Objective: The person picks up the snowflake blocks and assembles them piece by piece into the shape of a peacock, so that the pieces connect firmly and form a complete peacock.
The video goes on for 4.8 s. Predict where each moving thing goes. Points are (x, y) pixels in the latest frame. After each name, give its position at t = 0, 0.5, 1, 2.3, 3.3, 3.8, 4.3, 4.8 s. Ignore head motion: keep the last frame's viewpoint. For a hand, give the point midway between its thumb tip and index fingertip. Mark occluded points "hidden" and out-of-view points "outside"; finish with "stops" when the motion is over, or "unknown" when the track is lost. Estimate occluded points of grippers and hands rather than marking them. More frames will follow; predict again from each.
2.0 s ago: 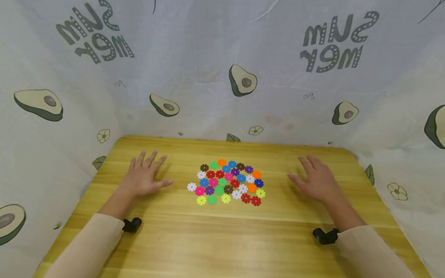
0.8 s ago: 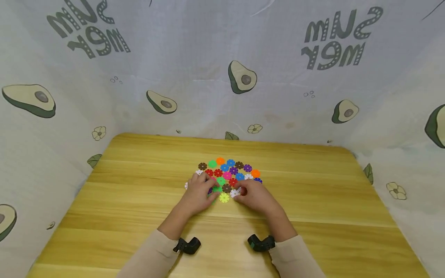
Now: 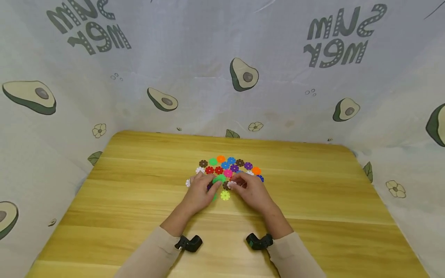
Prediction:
white snowflake block: (232, 184) (227, 183) (226, 184) (225, 174) (224, 174) (224, 175) (221, 174) (218, 172)
brown snowflake block: (226, 186) hidden hidden (228, 186) (227, 178) (228, 181) (226, 178) (224, 175)

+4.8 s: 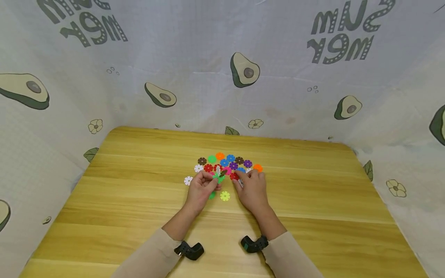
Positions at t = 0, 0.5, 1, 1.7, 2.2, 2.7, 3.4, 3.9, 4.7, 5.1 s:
red snowflake block: (234, 176) (233, 179) (232, 182) (227, 177) (227, 178) (224, 177) (226, 176) (222, 171) stops
white snowflake block: hidden hidden hidden hidden hidden hidden hidden hidden (240, 179) (231, 176)

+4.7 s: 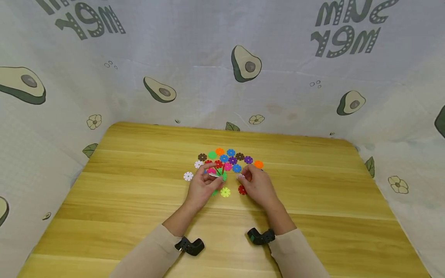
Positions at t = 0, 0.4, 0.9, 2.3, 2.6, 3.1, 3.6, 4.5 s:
white snowflake block: (241, 176) (231, 173) (232, 172) (226, 170) stops
light blue snowflake block: (236, 168) (236, 168) (236, 168) (236, 168) (236, 169) (245, 176) (233, 172) (230, 178)
right hand: (247, 177) (241, 174) (242, 175) (252, 169) (246, 171) (249, 176) (239, 175) (235, 179)

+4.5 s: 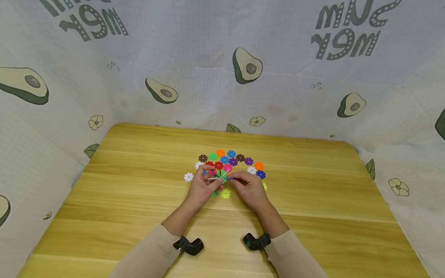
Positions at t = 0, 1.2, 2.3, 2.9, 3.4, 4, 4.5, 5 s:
red snowflake block: (220, 168) (219, 166) (228, 177) stops
white snowflake block: (227, 171) (225, 170) (232, 181) stops
light blue snowflake block: (230, 178) (227, 176) (230, 188) stops
red snowflake block: hidden (243, 188) (235, 170) (233, 173) (234, 172) (241, 175) (241, 185) (241, 185)
orange snowflake block: (252, 181) (252, 181) (252, 181) (252, 181) (252, 181) (252, 181) (252, 183) (237, 173)
left hand: (227, 175) (227, 170) (235, 179) stops
right hand: (236, 180) (248, 191) (244, 171) (241, 174) (242, 174) (250, 173) (258, 184) (246, 173)

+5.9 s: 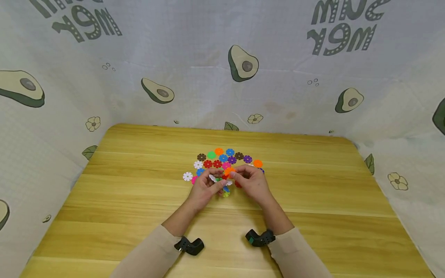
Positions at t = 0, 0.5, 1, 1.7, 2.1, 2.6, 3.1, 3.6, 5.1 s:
red snowflake block: (238, 184) (238, 184) (238, 184) (238, 184) (238, 184) (238, 184) (238, 184) (238, 184) (233, 172)
orange snowflake block: (229, 172) (226, 167) (227, 168) (226, 167) (223, 166) stops
white snowflake block: (250, 168) (250, 168) (249, 169) (242, 171) (235, 170) (232, 172) (235, 173) (239, 182) (232, 184)
right hand: (239, 174) (263, 168) (258, 170) (249, 171) (245, 171) (241, 174) (245, 174) (246, 185) (242, 173)

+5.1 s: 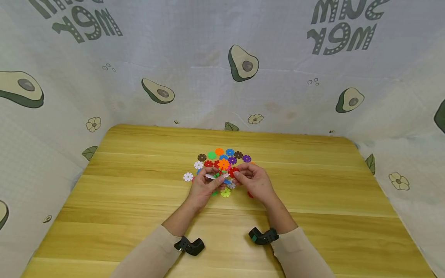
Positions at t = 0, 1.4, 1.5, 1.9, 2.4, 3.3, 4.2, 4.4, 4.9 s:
red snowflake block: (234, 172) (232, 170) (234, 170) (231, 169) (239, 173) hidden (244, 176) stops
dark blue snowflake block: hidden hidden hidden (262, 173) (252, 172) (235, 170) (246, 181) stops
red snowflake block: (250, 194) (250, 194) (250, 194) (250, 194) (250, 194) (250, 194) (250, 194) (253, 192) (245, 185)
right hand: (243, 174) (241, 174) (242, 173) (240, 173) (249, 174) (244, 170) (258, 176) (262, 192) (253, 184)

